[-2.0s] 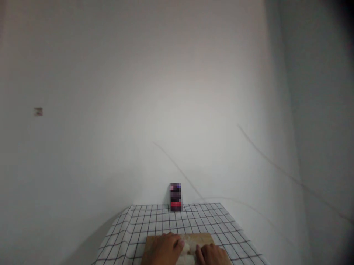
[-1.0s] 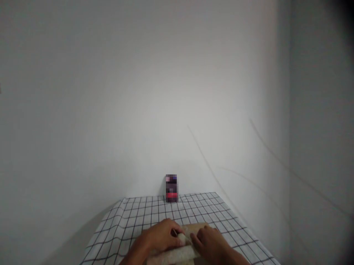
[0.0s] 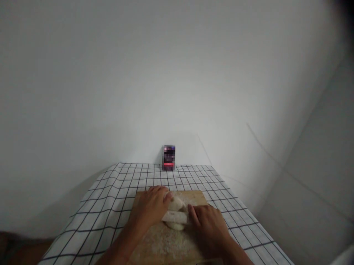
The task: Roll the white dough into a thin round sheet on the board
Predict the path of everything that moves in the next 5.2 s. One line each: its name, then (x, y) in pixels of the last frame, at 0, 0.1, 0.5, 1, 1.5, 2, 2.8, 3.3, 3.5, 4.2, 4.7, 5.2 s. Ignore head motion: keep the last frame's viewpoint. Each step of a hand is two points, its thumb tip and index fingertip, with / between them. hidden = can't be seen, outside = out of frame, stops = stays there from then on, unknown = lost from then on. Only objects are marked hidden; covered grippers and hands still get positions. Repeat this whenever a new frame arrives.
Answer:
floured wooden rolling pin: (176, 217) (176, 214) (178, 219) (177, 219) (179, 225) (180, 227) (180, 216) (177, 214) (178, 217) (178, 216) (176, 215) (178, 221)
left hand: (169, 193)/(169, 196) (168, 193)/(169, 194) (170, 196)/(169, 195) (170, 196)/(169, 196) (171, 204)/(170, 196) (171, 208)/(171, 196) (178, 200)/(182, 197) (176, 195)/(173, 203) (175, 198)/(176, 196) (176, 188)/(173, 183) (173, 188)/(174, 186) (174, 195)/(171, 190)
right hand: (189, 206)/(193, 220) (188, 202)/(194, 218) (192, 209)/(193, 221) (192, 207)/(189, 209) (192, 216)/(187, 212) (193, 219)/(187, 213) (188, 197)/(183, 196) (187, 194)/(188, 201) (190, 200)/(189, 205) (194, 209)/(191, 214) (192, 209)/(191, 213) (192, 218)/(188, 218)

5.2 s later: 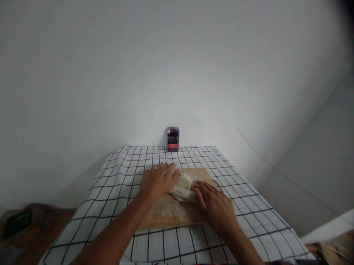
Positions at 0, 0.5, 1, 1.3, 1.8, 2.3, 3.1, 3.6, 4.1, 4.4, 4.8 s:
floured wooden rolling pin: (183, 193) (183, 189) (182, 192) (183, 197) (183, 192) (183, 186) (184, 192) (183, 193) (178, 214) (181, 215) (180, 219)
white dough: (183, 188) (182, 187) (182, 187) (182, 187) (182, 187) (183, 184) (183, 188) (183, 187) (182, 186) (184, 188) (175, 186)
left hand: (178, 171)/(175, 167) (181, 163)/(177, 163) (176, 171)/(174, 171) (174, 178)/(173, 172) (176, 172)/(172, 168) (180, 166)/(174, 164) (182, 176)/(177, 176) unknown
right hand: (196, 189)/(192, 190) (198, 185)/(194, 182) (196, 185)/(194, 185) (196, 192)/(193, 191) (196, 180)/(194, 183) (192, 170)/(189, 171) (197, 181)/(198, 187) (198, 183)/(197, 187) (202, 196)/(204, 210) (204, 199)/(206, 213) (204, 198)/(209, 214)

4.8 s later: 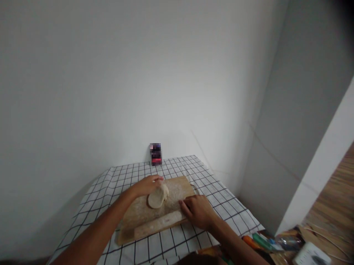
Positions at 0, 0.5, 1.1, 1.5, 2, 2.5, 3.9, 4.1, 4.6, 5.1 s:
floured wooden rolling pin: (163, 223) (160, 194) (162, 193) (165, 199) (163, 195) (164, 199) (168, 192) (167, 184) (160, 194) (159, 197)
left hand: (163, 183)/(165, 184) (154, 185)/(154, 188) (155, 179)/(153, 182) (158, 186)/(157, 183) (160, 181)/(161, 185) (159, 186)/(157, 178) (161, 193)/(157, 191) (152, 178)/(151, 185) (152, 179)/(153, 184) (150, 182)/(154, 182)
right hand: (181, 201)/(187, 214) (167, 179)/(174, 184) (168, 178)/(167, 181) (174, 187)/(171, 186) (167, 178)/(170, 182) (175, 185)/(172, 184) (177, 196)/(182, 199) (176, 191)/(184, 199) (167, 188)/(172, 192) (169, 186)/(169, 188)

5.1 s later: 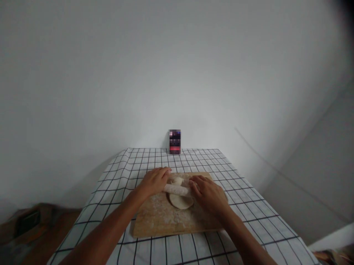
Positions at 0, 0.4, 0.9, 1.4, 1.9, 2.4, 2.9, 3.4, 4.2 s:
floured wooden rolling pin: (177, 190) (177, 192) (177, 193) (177, 193) (177, 198) (177, 202) (178, 199) stops
left hand: (168, 172)/(171, 172) (168, 177)/(169, 173) (170, 178)/(169, 170) (170, 180)/(169, 172) (170, 184)/(167, 173) (168, 187)/(168, 178) (165, 189)/(169, 181) (165, 185)/(168, 178) (167, 188)/(168, 178)
right hand: (191, 181)/(190, 182) (189, 184)/(188, 187) (188, 184)/(188, 187) (188, 185)/(187, 180) (189, 187)/(188, 185) (189, 192)/(189, 191) (190, 193)/(191, 193) (191, 192)/(191, 190) (192, 189)/(191, 188)

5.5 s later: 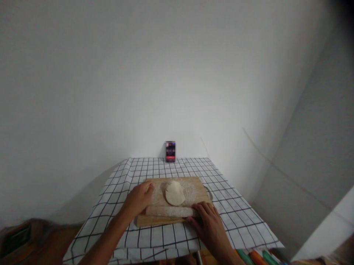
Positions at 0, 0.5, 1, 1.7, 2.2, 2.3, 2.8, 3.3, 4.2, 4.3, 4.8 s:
floured wooden rolling pin: (174, 212) (174, 214) (176, 206) (173, 191) (171, 193) (171, 195) (177, 189) (175, 191) (172, 197) (172, 197) (169, 201)
left hand: (153, 186)/(156, 187) (141, 186)/(142, 180) (127, 179)/(128, 174) (173, 167)/(171, 173) (169, 172)/(169, 175) (167, 173)/(167, 176) (175, 165)/(172, 171) (172, 170)/(170, 176) (164, 176)/(165, 180) (163, 177)/(164, 180) (159, 183)/(159, 178)
right hand: (190, 217)/(190, 210) (191, 219)/(191, 211) (191, 211)/(192, 207) (181, 193)/(186, 200) (178, 198)/(183, 207) (177, 202)/(183, 208) (183, 194)/(188, 203) (182, 198)/(187, 205) (178, 202)/(185, 207) (177, 203)/(184, 207) (176, 206)/(183, 209)

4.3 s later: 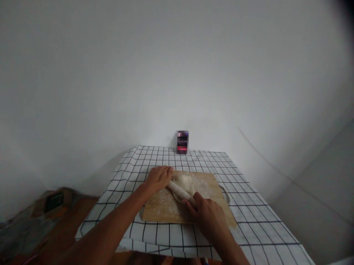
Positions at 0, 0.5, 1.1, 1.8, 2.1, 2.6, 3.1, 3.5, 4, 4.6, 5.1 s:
floured wooden rolling pin: (180, 192) (177, 196) (177, 192) (182, 185) (178, 190) (176, 191) (179, 186) (181, 196) (179, 189) (181, 191) (183, 194)
left hand: (173, 169)/(173, 172) (167, 175)/(168, 169) (166, 176)/(171, 173) (172, 166)/(171, 169) (168, 172)/(171, 170) (166, 177)/(169, 174) (171, 175)/(171, 174) (172, 192)/(171, 181) (170, 180)/(170, 176) (171, 188)/(173, 179) (175, 196)/(179, 185)
right hand: (186, 201)/(194, 206) (185, 204)/(192, 207) (194, 193)/(194, 192) (199, 174)/(197, 177) (194, 187)/(194, 178) (192, 188)/(192, 180) (192, 172)/(189, 172) (193, 189)/(193, 177) (183, 169)/(181, 165) (188, 176)/(184, 173) (190, 177)/(187, 179)

